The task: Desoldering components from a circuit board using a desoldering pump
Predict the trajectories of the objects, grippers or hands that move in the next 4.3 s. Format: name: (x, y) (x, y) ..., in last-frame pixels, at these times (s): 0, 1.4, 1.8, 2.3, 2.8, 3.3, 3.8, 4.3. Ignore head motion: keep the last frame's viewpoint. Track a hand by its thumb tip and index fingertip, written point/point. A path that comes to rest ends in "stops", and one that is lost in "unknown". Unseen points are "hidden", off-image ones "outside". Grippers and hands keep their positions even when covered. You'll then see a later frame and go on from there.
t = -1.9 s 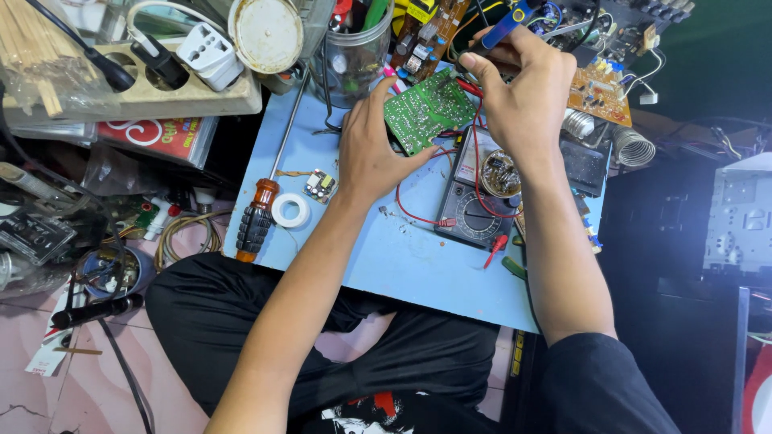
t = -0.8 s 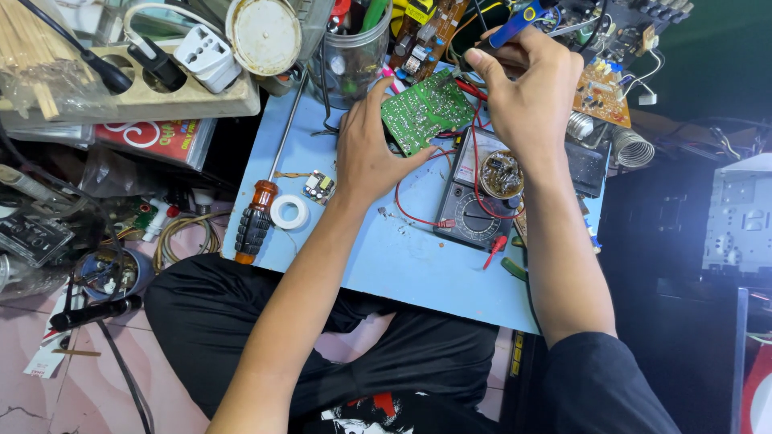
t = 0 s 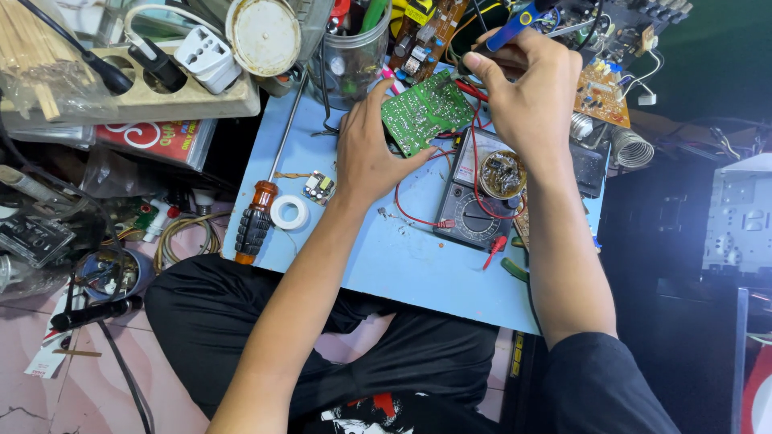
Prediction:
blue soldering iron: (505, 34) (504, 34) (505, 34) (506, 34) (509, 33) (510, 33) (509, 34) (577, 62)
right hand: (477, 61)/(484, 41) (477, 62)/(486, 39) (479, 64)/(486, 41) (477, 63)/(487, 41) (478, 62)/(488, 42) (480, 60)/(489, 42) (479, 64)/(489, 42) (550, 94)/(559, 87)

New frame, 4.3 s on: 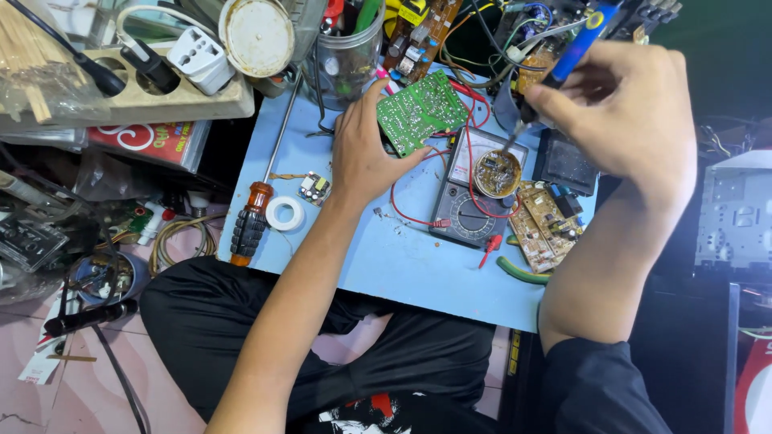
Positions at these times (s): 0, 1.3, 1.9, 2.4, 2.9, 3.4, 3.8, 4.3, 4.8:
blue soldering iron: (569, 60) (580, 61) (517, 37) (509, 37) (525, 35) (531, 33) (512, 37) (502, 42) (502, 41)
right hand: (543, 93)/(552, 85) (556, 93)/(565, 78) (486, 61)/(494, 43) (481, 58)/(485, 42) (495, 58)/(500, 40) (499, 54)/(506, 37) (484, 57)/(491, 42) (474, 63)/(481, 48) (475, 63)/(482, 48)

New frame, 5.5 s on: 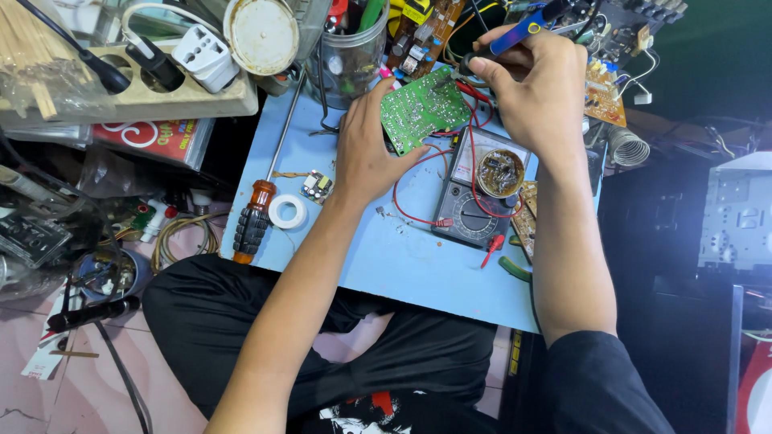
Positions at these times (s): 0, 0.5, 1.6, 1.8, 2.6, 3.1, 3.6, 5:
blue soldering iron: (509, 40) (510, 40) (517, 38) (515, 38) (513, 37) (521, 32) stops

